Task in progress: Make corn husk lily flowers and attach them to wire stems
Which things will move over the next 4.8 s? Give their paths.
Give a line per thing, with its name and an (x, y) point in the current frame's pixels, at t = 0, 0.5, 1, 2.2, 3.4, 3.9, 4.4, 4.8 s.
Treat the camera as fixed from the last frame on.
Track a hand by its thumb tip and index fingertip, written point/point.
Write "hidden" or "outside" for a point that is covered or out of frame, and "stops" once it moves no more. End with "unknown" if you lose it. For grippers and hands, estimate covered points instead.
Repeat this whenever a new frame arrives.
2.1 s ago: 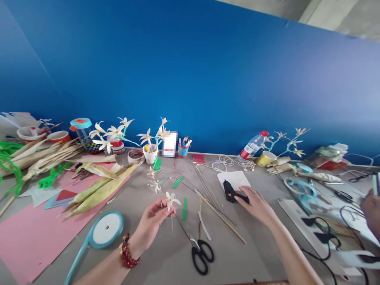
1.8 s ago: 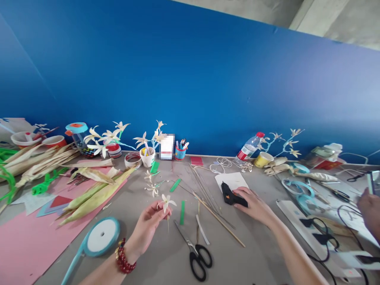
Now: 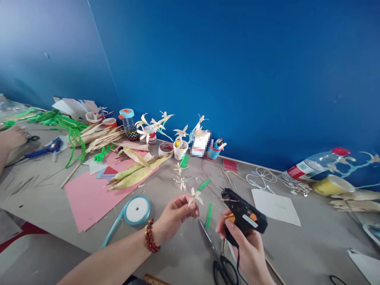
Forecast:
corn husk lily on wire stem: (195, 197) (198, 204) (202, 206) (206, 210) (201, 203) stops
black hot glue gun: (242, 214) (238, 215) (235, 215) (232, 217) (224, 241) stops
left hand: (195, 205)/(192, 209) (198, 210)/(194, 214) (200, 214)/(196, 213) (202, 219)/(200, 221) (200, 212)/(197, 216) stops
right hand: (226, 220)/(223, 219) (213, 219)/(219, 213) (209, 217)/(215, 212) (206, 216)/(210, 210) (214, 243)/(216, 242) (213, 242)/(216, 243) stops

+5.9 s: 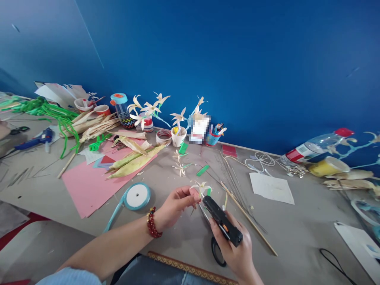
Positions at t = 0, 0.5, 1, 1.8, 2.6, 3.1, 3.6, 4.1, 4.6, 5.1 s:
corn husk lily on wire stem: (201, 188) (201, 188) (201, 188) (193, 178) (190, 174) (194, 179) (196, 182) (197, 183) (198, 184) (200, 187)
black hot glue gun: (223, 221) (222, 221) (222, 220) (274, 212) (272, 215) stops
green tape strip: (209, 192) (209, 192) (209, 192) (209, 192) (209, 201) (208, 202) (201, 198) (203, 196) (202, 200) (205, 206)
left hand: (200, 196)/(198, 202) (199, 196)/(198, 201) (200, 196)/(197, 202) (193, 187)/(191, 192) (190, 184)/(188, 188) (194, 189)/(191, 193) (195, 192)/(192, 195) (197, 193)/(194, 197) (197, 194)/(193, 197) (199, 196)/(195, 199)
right hand: (212, 219)/(216, 225) (213, 222)/(217, 228) (213, 221)/(218, 226) (279, 222)/(279, 214) (214, 193)/(211, 191) (210, 196)/(212, 188) (203, 197)/(206, 195) (203, 194)/(204, 194) (203, 195)/(206, 196) (203, 195)/(206, 197)

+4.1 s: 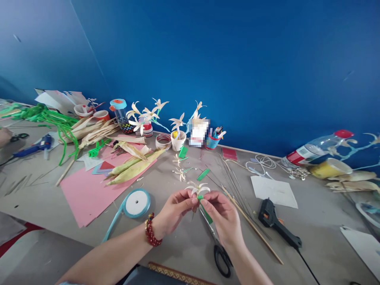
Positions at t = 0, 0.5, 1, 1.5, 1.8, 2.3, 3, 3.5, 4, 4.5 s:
corn husk lily on wire stem: (198, 189) (199, 191) (200, 193) (200, 194) (199, 194) (199, 194) (196, 191) (197, 190) (195, 191) (199, 197)
green tape strip: (203, 207) (202, 210) (205, 217) (208, 219) (208, 219) (209, 219) (209, 203) stops
left hand: (197, 199)/(194, 204) (197, 201)/(193, 203) (200, 203)/(196, 206) (201, 205)/(197, 207) (203, 206)/(198, 209) (202, 205)/(199, 209) (198, 200)/(196, 203) (198, 199)/(195, 200) (195, 196)/(192, 198) (198, 202)/(195, 202)
right hand: (204, 201)/(205, 201) (204, 202)/(207, 202) (204, 201)/(207, 203) (204, 200)/(207, 203) (204, 200)/(207, 203) (203, 201)/(206, 202) (201, 205)/(200, 204) (202, 205)/(201, 209) (200, 205)/(200, 210) (205, 203)/(205, 205)

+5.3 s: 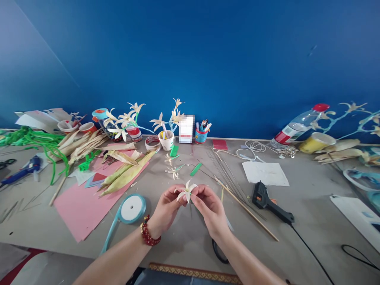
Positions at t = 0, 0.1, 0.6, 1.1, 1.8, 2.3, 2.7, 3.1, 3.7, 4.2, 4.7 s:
right hand: (193, 195)/(194, 198) (194, 194)/(194, 197) (193, 194)/(193, 197) (193, 196)/(193, 197) (193, 196)/(195, 197) (192, 197)/(192, 200) (192, 198)/(191, 200) (193, 199)/(192, 201) (193, 202)/(191, 203) (193, 203)/(192, 203) (193, 202)/(193, 206)

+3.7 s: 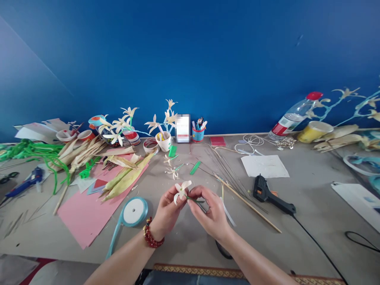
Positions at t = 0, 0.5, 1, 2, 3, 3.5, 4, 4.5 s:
green tape strip: (199, 202) (200, 207) (200, 203) hidden (201, 207) (195, 210) (190, 202) (192, 207)

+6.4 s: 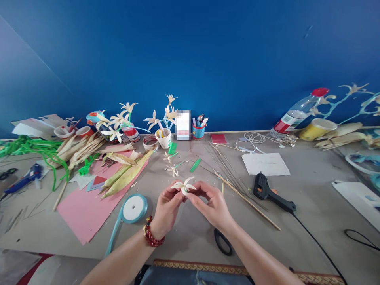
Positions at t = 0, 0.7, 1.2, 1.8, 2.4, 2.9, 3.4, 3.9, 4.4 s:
corn husk lily on wire stem: (184, 187) (184, 187) (184, 186) (183, 187) (183, 188) (183, 191) (182, 196) (183, 190) (180, 188)
left hand: (184, 192)/(184, 192) (183, 190)/(183, 193) (183, 191)/(184, 192) (184, 191)/(184, 190) (183, 193)/(184, 191) (185, 194)/(183, 195) (185, 200)/(184, 203) (184, 194)/(183, 196) (183, 193)/(183, 192)
right hand: (189, 194)/(188, 195) (189, 193)/(187, 197) (190, 192)/(192, 198) (190, 194)/(190, 198) (189, 194)/(190, 200) (188, 195)/(189, 203) (189, 201)/(187, 206) (191, 197)/(190, 200) (189, 196)/(190, 200)

